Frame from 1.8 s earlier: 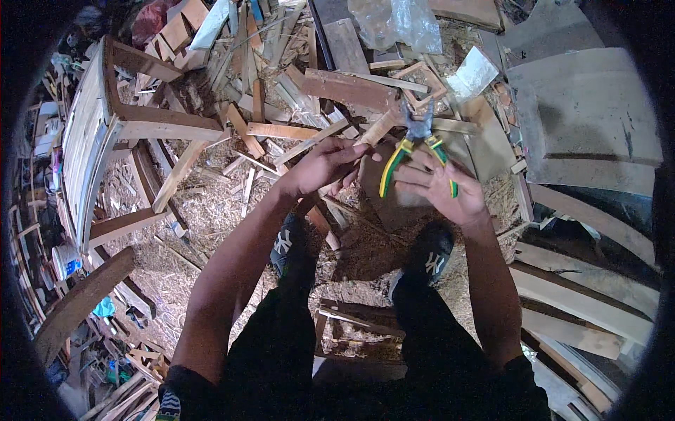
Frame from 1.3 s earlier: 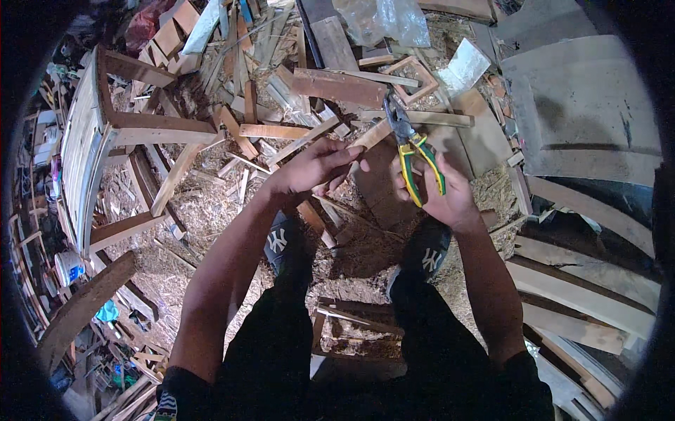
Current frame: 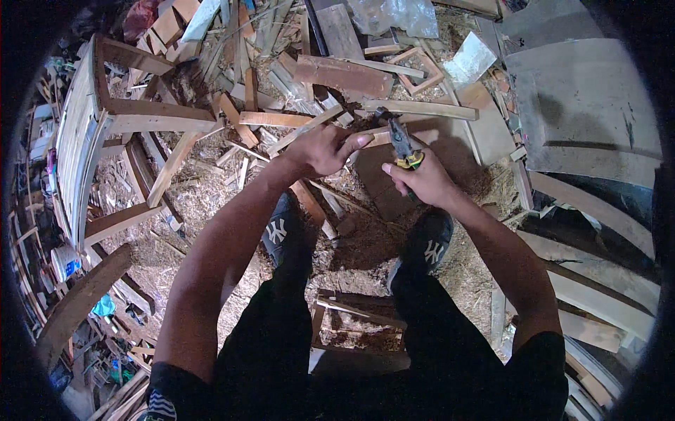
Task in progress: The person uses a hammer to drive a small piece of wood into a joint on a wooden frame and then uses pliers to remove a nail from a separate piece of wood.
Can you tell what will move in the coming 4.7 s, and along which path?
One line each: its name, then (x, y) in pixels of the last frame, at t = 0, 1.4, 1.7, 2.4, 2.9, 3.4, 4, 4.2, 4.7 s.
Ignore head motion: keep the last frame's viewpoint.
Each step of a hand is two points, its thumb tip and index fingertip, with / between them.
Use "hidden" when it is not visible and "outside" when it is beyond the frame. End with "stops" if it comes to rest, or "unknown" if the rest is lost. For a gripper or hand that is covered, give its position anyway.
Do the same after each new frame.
yellow-green pliers: (404, 151) (396, 113) (383, 98) (444, 88) (435, 93) (440, 93) (442, 89) (453, 88) (453, 88)
brown wooden stick: (364, 139) (363, 121) (342, 150) (326, 129) (319, 130) (325, 130) (314, 128) (334, 128) (370, 119)
left hand: (365, 135)/(350, 141) (376, 108)/(359, 122) (368, 98)/(357, 134) (338, 110)/(344, 123) (329, 108)/(333, 119) (335, 108)/(338, 119) (321, 110)/(327, 118) (338, 116)/(346, 119) (328, 121)/(339, 119)
right hand: (386, 164)/(393, 156) (393, 126)/(405, 124) (401, 102)/(406, 92) (430, 89)/(444, 95) (444, 91)/(443, 85) (450, 80)/(449, 78) (452, 84)/(455, 71) (376, 109)/(381, 107) (371, 108)/(370, 104)

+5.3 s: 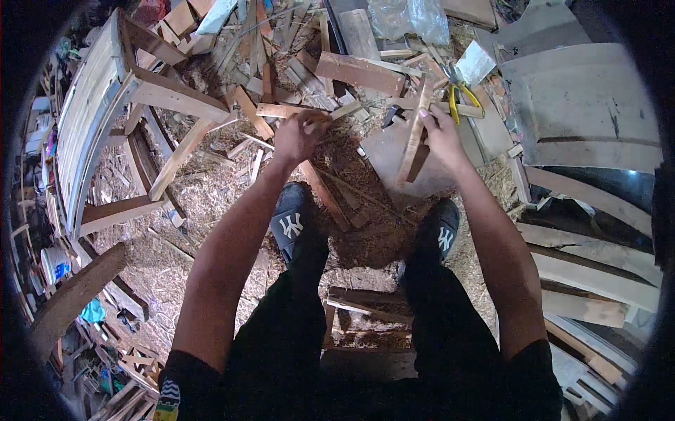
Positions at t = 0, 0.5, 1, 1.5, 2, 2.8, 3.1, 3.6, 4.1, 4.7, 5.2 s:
pale wooden slat: (332, 116) (324, 99) (373, 78) (401, 89) (416, 94) (410, 95) (413, 95) (409, 95) (410, 97) (399, 98) (393, 102)
left hand: (325, 119)/(317, 110) (320, 114)/(312, 102) (339, 104)/(327, 77) (354, 113)/(349, 83) (365, 113)/(358, 89) (363, 113)/(355, 90) (362, 112)/(356, 91) (364, 118)/(362, 97) (367, 119)/(362, 96) (359, 120)/(355, 97) (364, 124)/(354, 99)
right hand: (418, 111)/(416, 107) (417, 119)/(415, 119) (408, 128)/(412, 115) (418, 136)/(416, 118) (413, 136)/(414, 119) (412, 134)/(414, 120) (412, 133)/(414, 121) (429, 122)/(431, 93) (430, 124)/(432, 97) (423, 124)/(420, 101) (429, 123)/(422, 98)

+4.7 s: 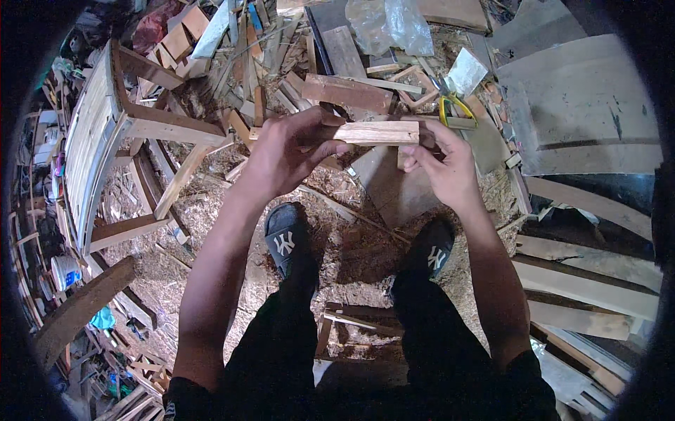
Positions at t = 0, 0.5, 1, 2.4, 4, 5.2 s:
pale wooden slat: (353, 133) (351, 136) (352, 135) (350, 131) (378, 146) (366, 163)
left hand: (338, 146)/(334, 122) (342, 150)/(333, 124) (340, 148)/(332, 127) (342, 144)/(328, 123) (383, 153)/(385, 132) (366, 171)/(372, 147)
right hand: (406, 144)/(404, 121) (413, 143)/(406, 117) (406, 142)/(402, 118) (403, 145)/(400, 123) (410, 144)/(405, 143) (407, 172)/(402, 152)

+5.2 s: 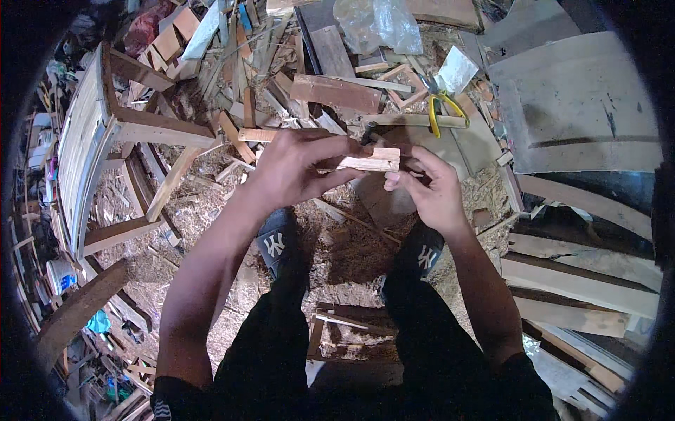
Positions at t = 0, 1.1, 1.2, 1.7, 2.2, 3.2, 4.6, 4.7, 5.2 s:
brown wooden stick: (388, 156) (386, 181) (384, 168) (391, 151) (391, 149) (391, 148) (393, 148) (393, 149) (391, 166)
pale wooden slat: (353, 163) (358, 169) (350, 177) (353, 168) (359, 170) (357, 169) (356, 154) (357, 155) (355, 150)
clear plastic bag: (380, 26) (380, 26) (380, 26) (350, 39) (359, 36) (364, 48) (376, 42) stops
left hand: (354, 172)/(359, 148) (353, 178)/(364, 154) (348, 183)/(358, 162) (352, 178)/(363, 156) (352, 179)/(362, 158) (355, 179)/(365, 156) (358, 164)/(363, 141) stops
right hand: (396, 171)/(391, 151) (445, 144)/(436, 141) (437, 124)/(431, 119) (382, 71)/(364, 50) (377, 39)/(370, 32) (371, 57)/(370, 50) (424, 129)/(428, 118) (434, 127)/(438, 115) (421, 137)/(423, 125)

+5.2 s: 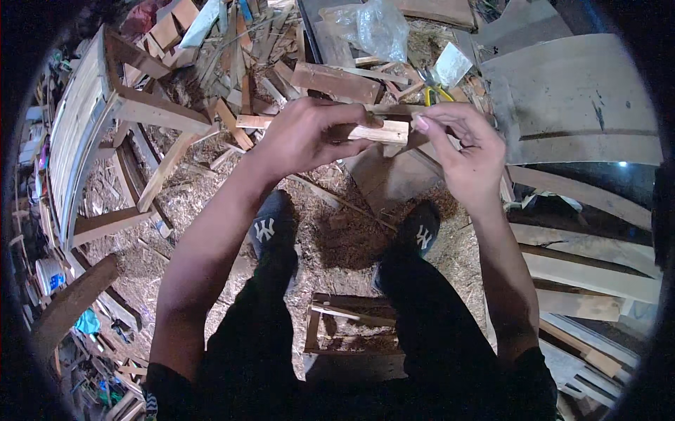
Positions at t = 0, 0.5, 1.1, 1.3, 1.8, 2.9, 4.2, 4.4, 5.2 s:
pale wooden slat: (359, 133) (358, 129) (360, 128) (361, 128) (360, 128) (290, 126) stops
left hand: (357, 142)/(368, 120) (362, 141)/(368, 120) (359, 136)/(366, 116) (362, 138)/(369, 117) (359, 138)/(363, 115) (391, 137)/(398, 111) (403, 133)/(403, 122) (398, 135)/(402, 124) (397, 134)/(400, 125)
right hand: (425, 119)/(427, 108) (410, 115)/(413, 103) (412, 128)/(414, 120) (414, 130)/(415, 122) (410, 134)/(407, 125) (416, 130)/(415, 124) (483, 117)/(459, 89) (463, 133)/(459, 127) (427, 172)/(431, 161)

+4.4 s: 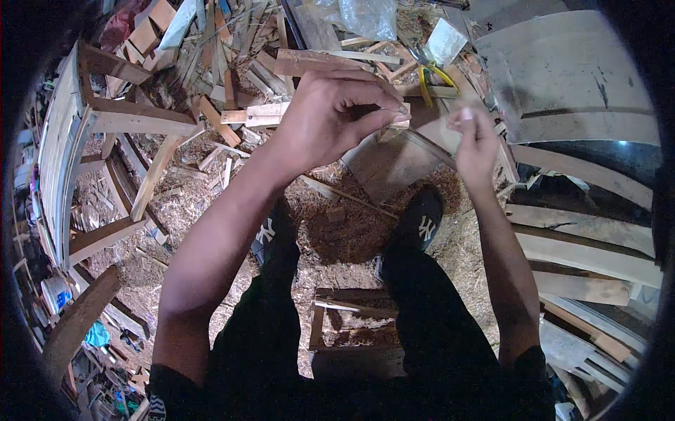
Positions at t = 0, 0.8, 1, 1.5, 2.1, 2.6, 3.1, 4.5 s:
hammer: (427, 145) (417, 144) (418, 131) (442, 126) (416, 76) (417, 79) (417, 78) (465, 139)
right hand: (460, 111)/(456, 105) (425, 154)/(427, 142) (432, 146)/(436, 134) (448, 164)/(456, 155) (381, 134)/(383, 113) (384, 134)/(384, 121) (386, 132)/(386, 120) (528, 218)/(532, 174)

